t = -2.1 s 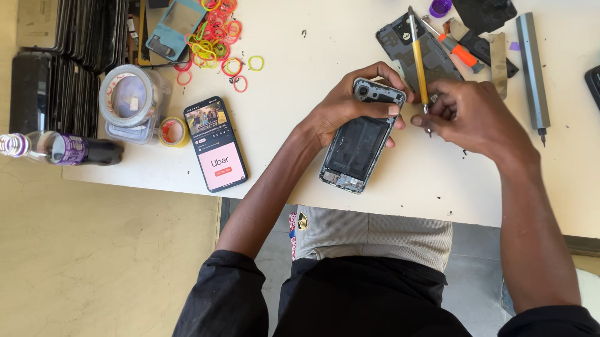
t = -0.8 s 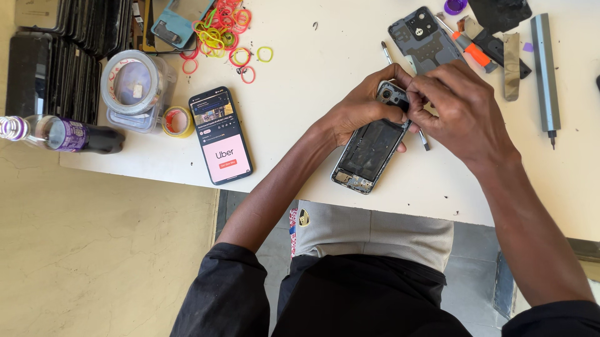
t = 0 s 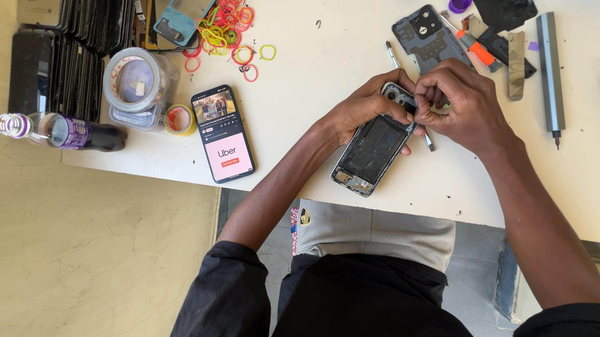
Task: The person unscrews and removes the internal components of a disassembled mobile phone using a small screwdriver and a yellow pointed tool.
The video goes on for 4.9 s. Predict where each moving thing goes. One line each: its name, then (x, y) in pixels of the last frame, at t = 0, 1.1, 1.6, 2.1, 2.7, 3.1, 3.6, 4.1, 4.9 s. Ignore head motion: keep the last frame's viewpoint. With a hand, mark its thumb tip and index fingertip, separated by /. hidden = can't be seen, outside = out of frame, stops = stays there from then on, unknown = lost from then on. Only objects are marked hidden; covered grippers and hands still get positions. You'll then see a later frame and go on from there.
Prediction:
disassembled phone body: (374, 139) (376, 139) (377, 139) (378, 138) (379, 140) (379, 139) (345, 135) (253, 121) (205, 148)
left hand: (410, 118)/(419, 95) (411, 114)/(416, 91) (412, 113)/(415, 93) (413, 114)/(420, 97) (409, 113)/(428, 92) (406, 114)/(421, 82) (381, 114)/(386, 97) (277, 75)/(267, 64) (215, 96)/(207, 88)
right hand: (412, 99)/(422, 89) (413, 96)/(426, 91) (420, 93)/(429, 91) (426, 93)/(432, 93) (438, 88)/(439, 91) (467, 65)/(460, 76) (412, 74)/(407, 78) (305, 104)/(295, 102) (268, 149)/(256, 106)

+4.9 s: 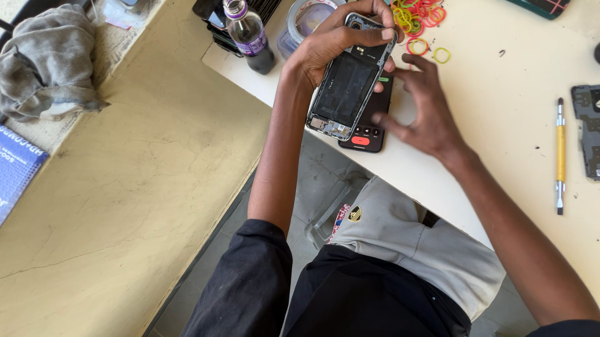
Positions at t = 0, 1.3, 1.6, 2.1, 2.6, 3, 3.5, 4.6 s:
disassembled phone body: (351, 78) (474, 138) (483, 154) (480, 155) (480, 155) (477, 155) stops
yellow-handled pointed tool: (561, 155) (583, 128) outside outside outside outside outside outside
left hand: (394, 35)/(388, 28) (520, 127)/(534, 107) (534, 147)/(546, 127) (534, 142)/(540, 128) (535, 140)/(541, 128) (529, 142)/(535, 128) (528, 150)/(534, 131) (524, 154)/(532, 134)
right hand: (376, 117)/(391, 74) (561, 143)/(552, 148) (592, 119)/outside (556, 123)/(577, 129) (552, 126)/(576, 135) (545, 131)/(564, 143) stops

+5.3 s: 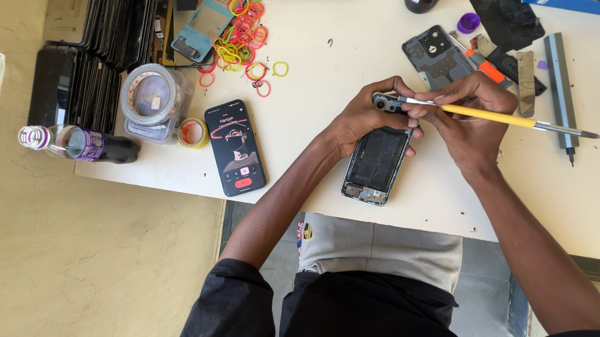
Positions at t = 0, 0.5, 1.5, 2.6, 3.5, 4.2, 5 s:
yellow-handled pointed tool: (491, 116) (484, 127) (480, 130) (478, 129) (430, 117) (419, 124) (412, 131)
left hand: (413, 123)/(415, 102) (413, 123)/(415, 104) (413, 129)/(410, 111) (412, 132)/(410, 112) (416, 136)/(424, 84) (415, 134)/(413, 99) (419, 133)/(416, 107)
right hand: (418, 100)/(440, 105) (417, 107)/(431, 113) (414, 113)/(427, 116) (413, 113)/(426, 115) (409, 116)/(406, 94) (406, 112)/(410, 100) (412, 132)/(417, 107)

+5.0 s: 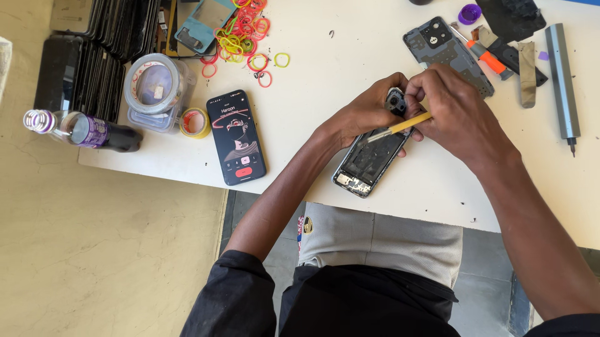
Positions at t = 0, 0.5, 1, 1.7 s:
disassembled phone body: (374, 145) (374, 144) (377, 139) (369, 129)
yellow-handled pointed tool: (411, 123) (424, 112) (436, 102) (437, 94)
left hand: (418, 124)/(415, 98) (409, 128)/(414, 107) (411, 127)/(414, 105) (389, 83)/(387, 63)
right hand: (411, 124)/(416, 98) (411, 115)/(416, 99) (420, 105)/(421, 98) (427, 95)/(442, 92)

